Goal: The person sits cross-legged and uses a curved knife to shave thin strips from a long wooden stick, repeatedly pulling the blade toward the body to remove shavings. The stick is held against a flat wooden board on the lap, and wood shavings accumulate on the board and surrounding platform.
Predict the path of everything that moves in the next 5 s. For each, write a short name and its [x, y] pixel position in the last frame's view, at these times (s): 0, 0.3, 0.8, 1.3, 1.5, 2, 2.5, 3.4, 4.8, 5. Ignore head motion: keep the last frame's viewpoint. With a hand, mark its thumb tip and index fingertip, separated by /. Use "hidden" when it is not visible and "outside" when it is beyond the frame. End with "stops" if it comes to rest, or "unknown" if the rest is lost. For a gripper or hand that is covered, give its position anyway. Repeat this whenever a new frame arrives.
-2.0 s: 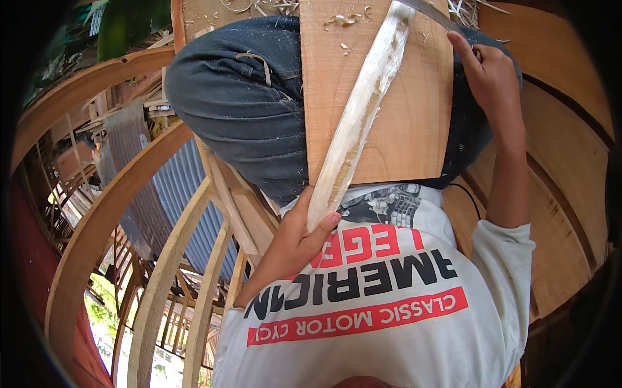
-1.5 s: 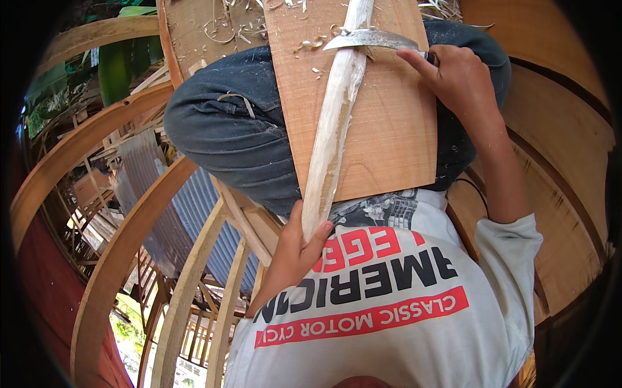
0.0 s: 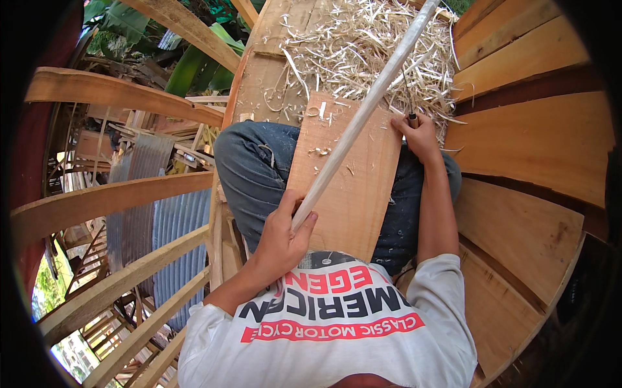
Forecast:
long pale wooden stick: [374, 97] [384, 92] [384, 74] [329, 59] [315, 71] [331, 91] [375, 47] hidden [303, 99] [316, 97]
curved knife with dark handle: [409, 110] [408, 105] [443, 122] [390, 98] [376, 93] [385, 72] [412, 64] outside [339, 81] [334, 86]
left hand: [314, 214]/[309, 200] [328, 209]/[325, 190] [285, 242]/[280, 228] [165, 221]/[159, 205] [179, 220]/[171, 205] [255, 211]/[239, 197] [284, 203]/[269, 184] [233, 176]/[193, 130] [248, 226]/[222, 164] [284, 194]/[274, 158]
right hand: [395, 118]/[401, 128] [397, 115]/[401, 125] [424, 120]/[418, 129] [380, 103]/[401, 107] [361, 107]/[378, 107] [342, 84]/[359, 99] [345, 82]/[369, 100] outside [361, 53]/[369, 52] [356, 65]/[361, 63]

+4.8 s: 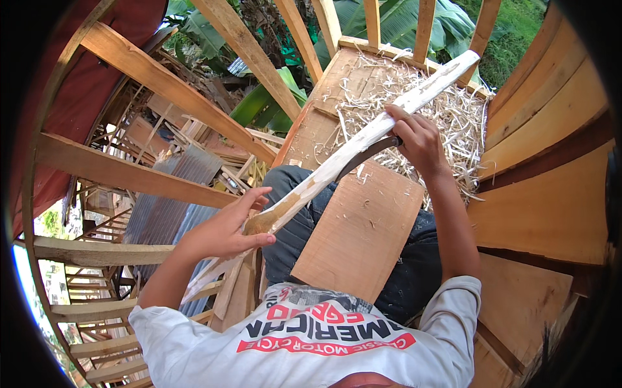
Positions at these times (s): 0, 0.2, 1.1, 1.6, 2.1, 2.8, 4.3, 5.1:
long pale wooden stick: [342, 158] [354, 158] [347, 224] [345, 232] [345, 238] [350, 238] [350, 238] [343, 234]
curved knife with dark handle: [374, 149] [370, 153] [359, 230] [381, 208] [361, 224] [389, 210] hidden [379, 216]
left hand: [275, 243]/[269, 192] [310, 231]/[310, 201] [303, 275]/[298, 277] [293, 285]/[288, 291] [285, 291]/[281, 299] [290, 296]/[285, 299] [291, 294]/[291, 292] [293, 291]/[293, 288]
right hand: [395, 128]/[400, 128] [390, 137]/[394, 137] [357, 235]/[384, 242] [379, 218]/[404, 234] [361, 232]/[388, 243] [383, 223]/[407, 236] [441, 187]/[453, 214] [384, 217]/[412, 227]

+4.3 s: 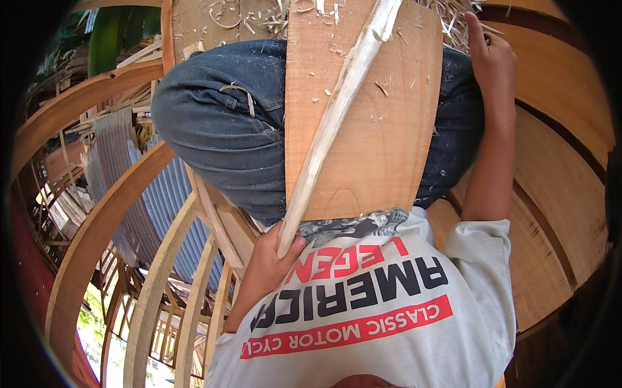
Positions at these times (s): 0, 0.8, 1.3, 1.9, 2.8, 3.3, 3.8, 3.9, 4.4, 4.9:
long pale wooden stick: [335, 112] [321, 111] [339, 121] [318, 108] [311, 107] [350, 115] [308, 102] [302, 100] [314, 113] [327, 104]
curved knife with dark handle: hidden [375, 69] [370, 85] [362, 105] [367, 39] [439, 9] [381, 59] [356, 95] [352, 96] [373, 53]
left hand: [303, 239]/[298, 230] [303, 235]/[298, 222] [302, 241]/[298, 230] [287, 235]/[284, 241] [294, 231]/[294, 237] [290, 233]/[290, 239] [272, 234]/[278, 234] [275, 226]/[280, 226] [287, 217]/[286, 215] [293, 217]/[284, 215]
right hand: [466, 18]/[479, 53] [390, 72]/[431, 77] [495, 13]/[501, 41] [371, 119]/[413, 116] [379, 45]/[423, 52] [438, 29]/[449, 50] [381, 91]/[399, 97] [374, 113]/[388, 112] [380, 111]/[389, 105] [406, 66]/[414, 63]

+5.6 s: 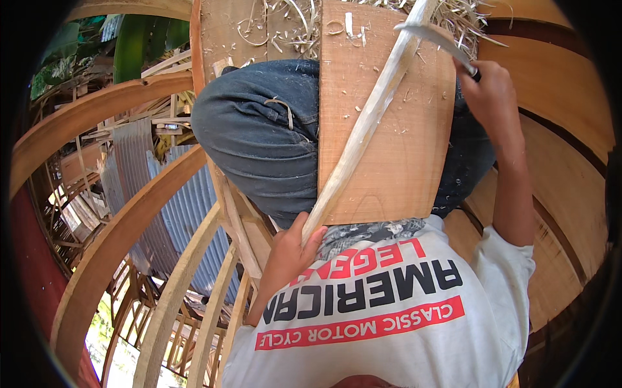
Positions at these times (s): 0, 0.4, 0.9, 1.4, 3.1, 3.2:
long pale wooden stick: [367, 121] [358, 131] [344, 124] [356, 137] [361, 128] [367, 128]
curved knife with dark handle: [445, 44] [397, 103] [460, 31] [380, 122] hidden hidden
right hand: [457, 67]/[467, 74] [427, 111]/[430, 105] [470, 48]/[480, 54] [412, 126]/[419, 122] [489, 30]/[494, 41] [494, 32]/[499, 43]

